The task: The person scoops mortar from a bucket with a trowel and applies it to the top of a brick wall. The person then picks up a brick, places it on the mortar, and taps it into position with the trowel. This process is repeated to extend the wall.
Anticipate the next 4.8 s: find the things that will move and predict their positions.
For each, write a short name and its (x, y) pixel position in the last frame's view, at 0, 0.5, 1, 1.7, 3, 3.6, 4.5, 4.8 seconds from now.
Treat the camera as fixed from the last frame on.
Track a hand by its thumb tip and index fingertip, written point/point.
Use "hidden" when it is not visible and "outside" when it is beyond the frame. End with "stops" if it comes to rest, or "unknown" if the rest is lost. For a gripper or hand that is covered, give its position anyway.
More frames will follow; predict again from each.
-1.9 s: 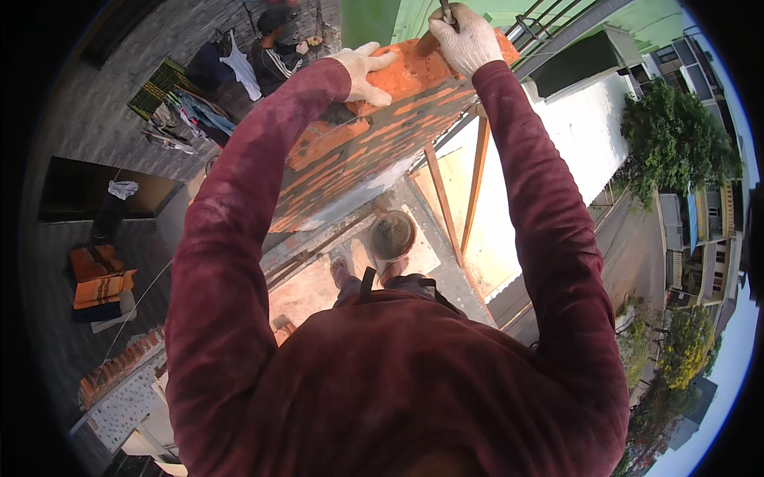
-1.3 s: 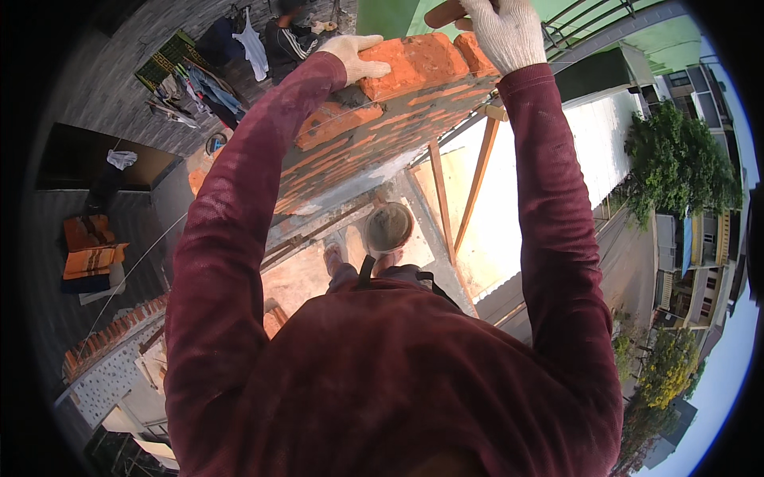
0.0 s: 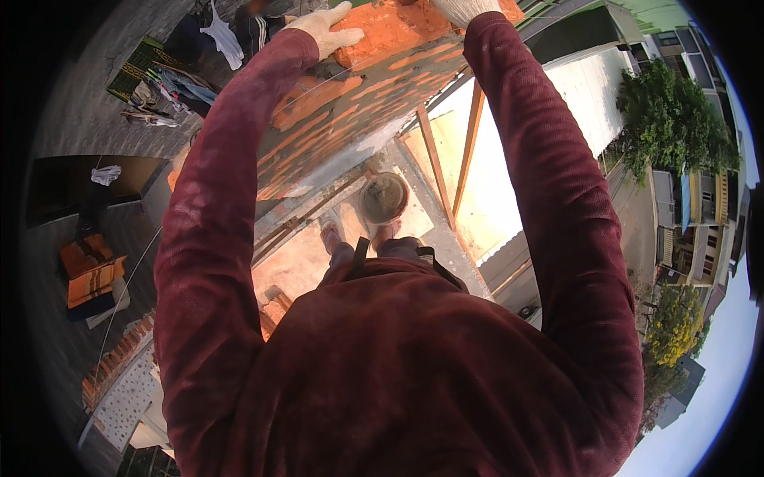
steel trowel with wooden handle: (409, 2) hidden hidden hidden (393, 10) (391, 9) outside outside
orange clay brick: (392, 29) (405, 25) (394, 31) (395, 32) (399, 32) (395, 31) (407, 27) (411, 25)
left hand: (354, 36)/(344, 5) (366, 31)/(364, 5) (354, 32)/(356, 21) (359, 27)/(368, 14) (376, 45)/(372, 8) (366, 41)/(357, 14) (371, 47)/(363, 20) (373, 44)/(366, 17)

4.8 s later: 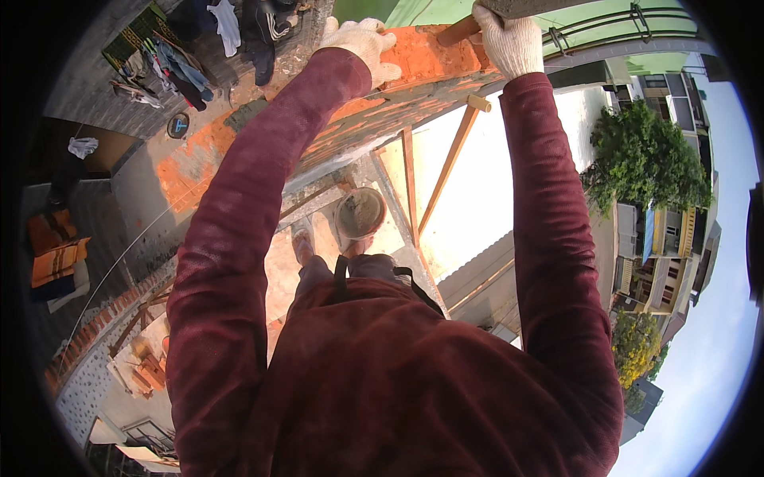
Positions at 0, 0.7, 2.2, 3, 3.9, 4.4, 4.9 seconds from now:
steel trowel with wooden handle: (480, 17) (531, 7) (422, 99) (332, 160) outside (427, 17) (358, 32)
orange clay brick: (427, 54) (422, 55) (403, 52) (408, 51) stops
left hand: (389, 67)/(386, 37) (384, 66)/(380, 36) (364, 53)/(390, 43) (367, 36)/(400, 25) (294, 283)/(296, 223) (450, 91)/(440, 59) (461, 90)/(443, 63)
right hand: (495, 17)/(521, 9) outside/(506, 1) (375, 111)/(395, 115) (311, 190)/(301, 182) (493, 22)/(486, 13) (466, 13)/(461, 14) (419, 23)/(411, 25)

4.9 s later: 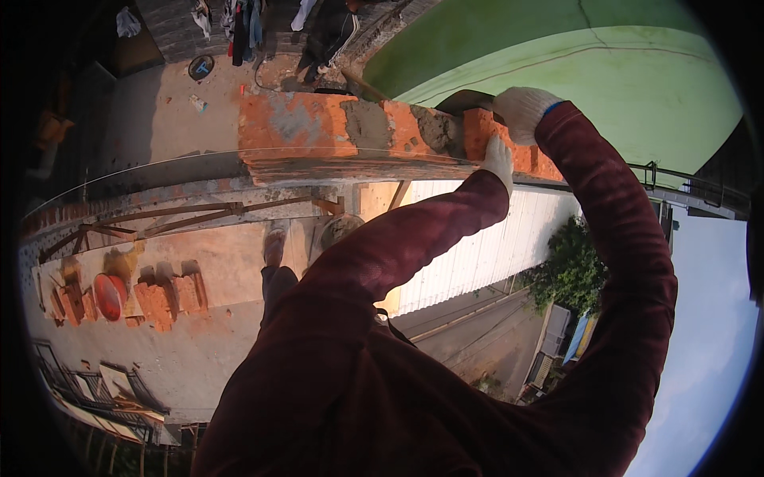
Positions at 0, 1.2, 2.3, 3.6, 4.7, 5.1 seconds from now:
steel trowel with wooden handle: (475, 103) (476, 176) (339, 276) (346, 261) (332, 268) (322, 264)
orange clay brick: (492, 137) (515, 155) stops
orange mortar bucket: (340, 230) (340, 230) (340, 230) (348, 246) (346, 253) (345, 254)
left hand: (508, 181)/(504, 154) (228, 273)/(222, 256) (251, 311)/(244, 299) (328, 248)/(328, 244) (322, 251)/(324, 245) (316, 256)/(321, 248)
right hand: (523, 126)/(514, 122) (472, 191)/(454, 177) (338, 298)/(341, 296) (337, 272)/(336, 275) (323, 280)/(323, 282) (315, 272)/(315, 273)

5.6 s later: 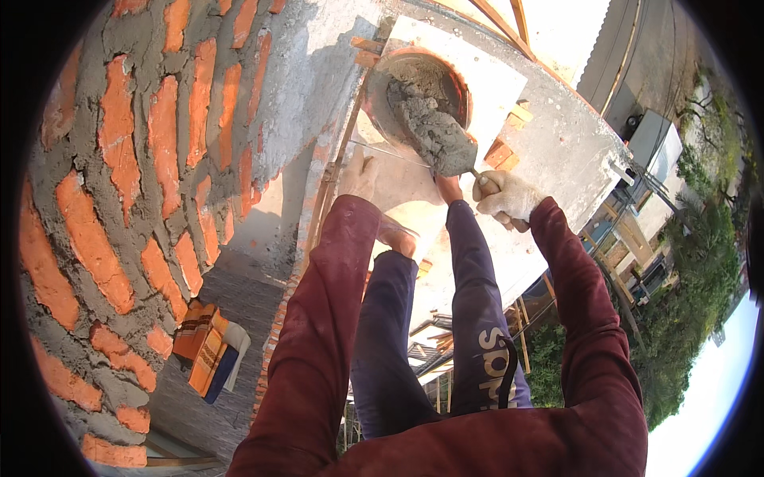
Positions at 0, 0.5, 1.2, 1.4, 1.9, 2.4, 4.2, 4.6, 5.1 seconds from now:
steel trowel with wooden handle: (456, 153) hidden hidden hidden hidden hidden (455, 115) (454, 82) (498, 121)
orange mortar bucket: (417, 98) (417, 98) (417, 98) (417, 98) (417, 98) (417, 98) (417, 98) (421, 104) (457, 128)
left hand: (374, 164)/(370, 150) (344, 318)/(331, 293) (384, 352)/(378, 338) (376, 328)/(362, 316) (338, 326)/(332, 309) (372, 315)/(367, 304) (352, 227)/(345, 207) (394, 107)/(384, 95) (440, 153)/(432, 116)

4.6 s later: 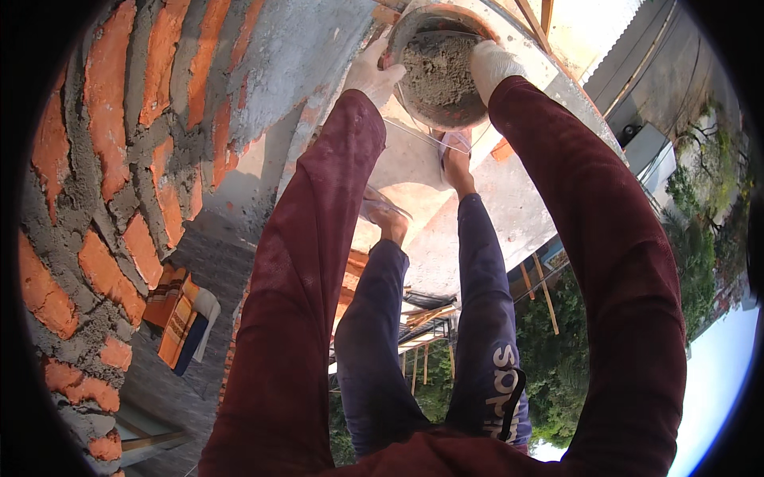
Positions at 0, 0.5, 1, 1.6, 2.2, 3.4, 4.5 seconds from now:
steel trowel with wooden handle: (477, 50) (519, 101) (485, 129) (473, 120) hidden hidden hidden
orange mortar bucket: (442, 68) (480, 102) (474, 94) (440, 84) stops
left hand: (404, 67)/(393, 53) (454, 128)/(449, 83) (436, 113)/(429, 80) (372, 119)/(373, 111) (338, 326)/(323, 298) (307, 314)/(303, 296) (318, 330)/(329, 325)
right hand: (490, 76)/(485, 65) (543, 141)/(543, 132) (503, 169)/(500, 162) (508, 180)/(500, 168) unknown

